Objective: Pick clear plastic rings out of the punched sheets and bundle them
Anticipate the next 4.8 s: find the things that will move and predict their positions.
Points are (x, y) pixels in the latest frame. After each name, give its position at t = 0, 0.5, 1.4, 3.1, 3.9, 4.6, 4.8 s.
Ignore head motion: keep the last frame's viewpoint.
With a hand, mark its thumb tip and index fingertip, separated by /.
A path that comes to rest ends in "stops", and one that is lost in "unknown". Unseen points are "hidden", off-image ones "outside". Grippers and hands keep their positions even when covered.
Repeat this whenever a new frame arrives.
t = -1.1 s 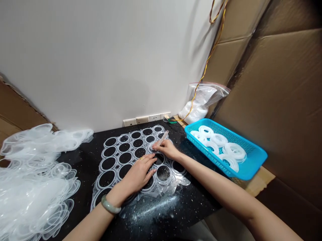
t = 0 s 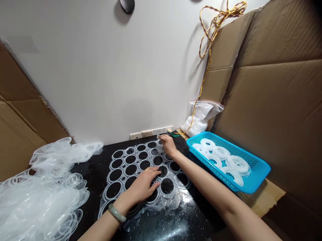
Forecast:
thin white picking stick: (160, 139) (155, 151) (157, 147) (194, 170) (197, 172) (188, 179) (189, 153)
left hand: (159, 184)/(163, 174) (154, 167)/(157, 162) (154, 168)/(157, 162) unknown
right hand: (159, 138)/(156, 139) (153, 151)/(152, 153) (155, 147)/(154, 150) (185, 181)/(184, 182) (186, 179)/(186, 183) (184, 173)/(183, 176) (187, 153)/(184, 153)

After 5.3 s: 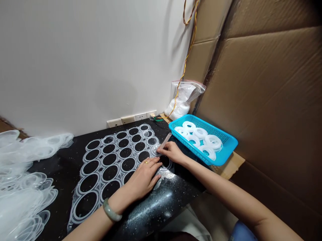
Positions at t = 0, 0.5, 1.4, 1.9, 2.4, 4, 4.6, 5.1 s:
thin white picking stick: (165, 142) (160, 149) (159, 132) (157, 134) hidden (151, 116) (148, 122) (143, 127)
left hand: (159, 176)/(164, 165) (160, 176)/(164, 166) (153, 162)/(156, 153) (153, 162)/(155, 153) (153, 164)/(155, 154) (148, 146)/(150, 141) (145, 141)/(146, 135) (145, 142)/(146, 136)
right hand: (157, 151)/(157, 154) (156, 152)/(156, 154) (151, 140)/(151, 142) (151, 142)/(150, 143) unknown

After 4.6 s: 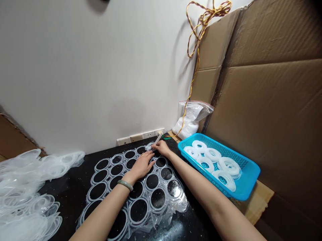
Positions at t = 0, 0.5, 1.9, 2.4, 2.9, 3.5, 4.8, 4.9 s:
thin white picking stick: (157, 141) (152, 146) (164, 172) (144, 195) (98, 231) outside (104, 186) (99, 190)
small bunch of clear plastic rings: hidden hidden hidden hidden hidden hidden (79, 227) (69, 236)
left hand: (155, 161)/(155, 154) (154, 162)/(155, 156) outside outside outside outside outside outside/(71, 239)
right hand: (152, 146)/(151, 147) (152, 146)/(151, 147) (150, 186)/(151, 187) (128, 215)/(129, 217) outside outside (84, 212)/(89, 210) (79, 217)/(84, 215)

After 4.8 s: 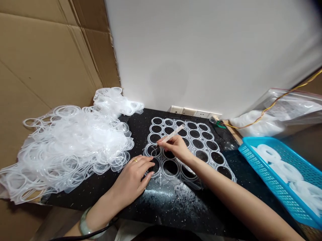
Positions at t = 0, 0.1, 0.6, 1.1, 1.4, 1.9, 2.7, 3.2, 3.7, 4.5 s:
clear punched ring sheet: (184, 146) (184, 146) (184, 146) (184, 146) (184, 146) (184, 146) (184, 146) (183, 147) (198, 120) (179, 145)
thin white picking stick: (172, 135) (171, 136) (170, 140) (165, 144) (165, 145) (161, 157) (254, 205) (235, 198) outside hidden
small bunch of clear plastic rings: (152, 151) (149, 153) (144, 158) (145, 174) hidden hidden (141, 194) (145, 178) (136, 113) (152, 113)
left hand: (151, 171)/(156, 164) (147, 160)/(150, 155) (147, 157)/(152, 155) (151, 169)/(157, 165) (151, 170)/(157, 166) (152, 168)/(158, 166) (154, 182)/(153, 188) (151, 180)/(149, 179) (154, 111)/(149, 107) (161, 107)/(159, 107)
right hand: (158, 144)/(157, 145) (157, 145)/(156, 146) (158, 151)/(157, 151) (154, 153)/(153, 154) (154, 154)/(153, 156) (154, 157)/(151, 159) (229, 180)/(219, 177) (232, 181)/(224, 181) outside (210, 113)/(215, 114)

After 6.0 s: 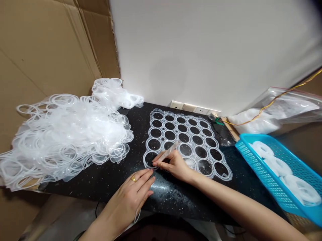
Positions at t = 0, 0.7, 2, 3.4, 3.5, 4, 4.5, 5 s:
thin white picking stick: (167, 153) (165, 155) (163, 163) (163, 165) (162, 170) (163, 142) (165, 136) (172, 141)
small bunch of clear plastic rings: (137, 214) (137, 214) (137, 214) (136, 215) (137, 214) (137, 215) (136, 213) (133, 197)
left hand: (150, 191)/(157, 179) (149, 190)/(157, 178) (150, 189)/(156, 178) (148, 188)/(154, 178) (148, 188)/(154, 178) (148, 188)/(154, 178) (147, 186)/(154, 178) (145, 171)/(151, 167)
right hand: (153, 164)/(153, 165) (151, 165)/(151, 167) (150, 165)/(149, 166) (151, 168)/(147, 169) (151, 170)/(147, 170) (156, 141)/(152, 141) (152, 146)/(153, 149) (159, 153)/(158, 153)

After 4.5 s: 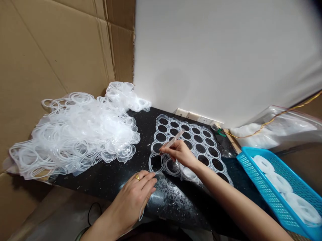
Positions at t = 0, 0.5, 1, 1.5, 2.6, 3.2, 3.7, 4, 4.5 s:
thin white picking stick: (173, 141) (179, 146) (171, 144) (171, 145) (168, 135) (177, 121) (169, 130) (187, 128) (174, 151)
small bunch of clear plastic rings: (141, 214) (140, 196) (143, 192) (144, 191) (144, 190) (144, 189) (153, 144) (156, 145) (157, 143)
left hand: (153, 188)/(159, 181) (153, 172)/(158, 169) (156, 170)/(161, 164) (157, 169)/(162, 163) (156, 170)/(163, 166) (157, 168)/(164, 164) (161, 145)/(161, 142) (165, 141)/(162, 144) (162, 136)/(160, 139)
right hand: (161, 149)/(160, 152) (167, 156)/(165, 156) (161, 149)/(159, 151) (161, 150)/(159, 152) (162, 138)/(159, 141) (168, 125)/(167, 128) (159, 139)/(157, 141) (176, 129)/(170, 128) (164, 147)/(162, 140)

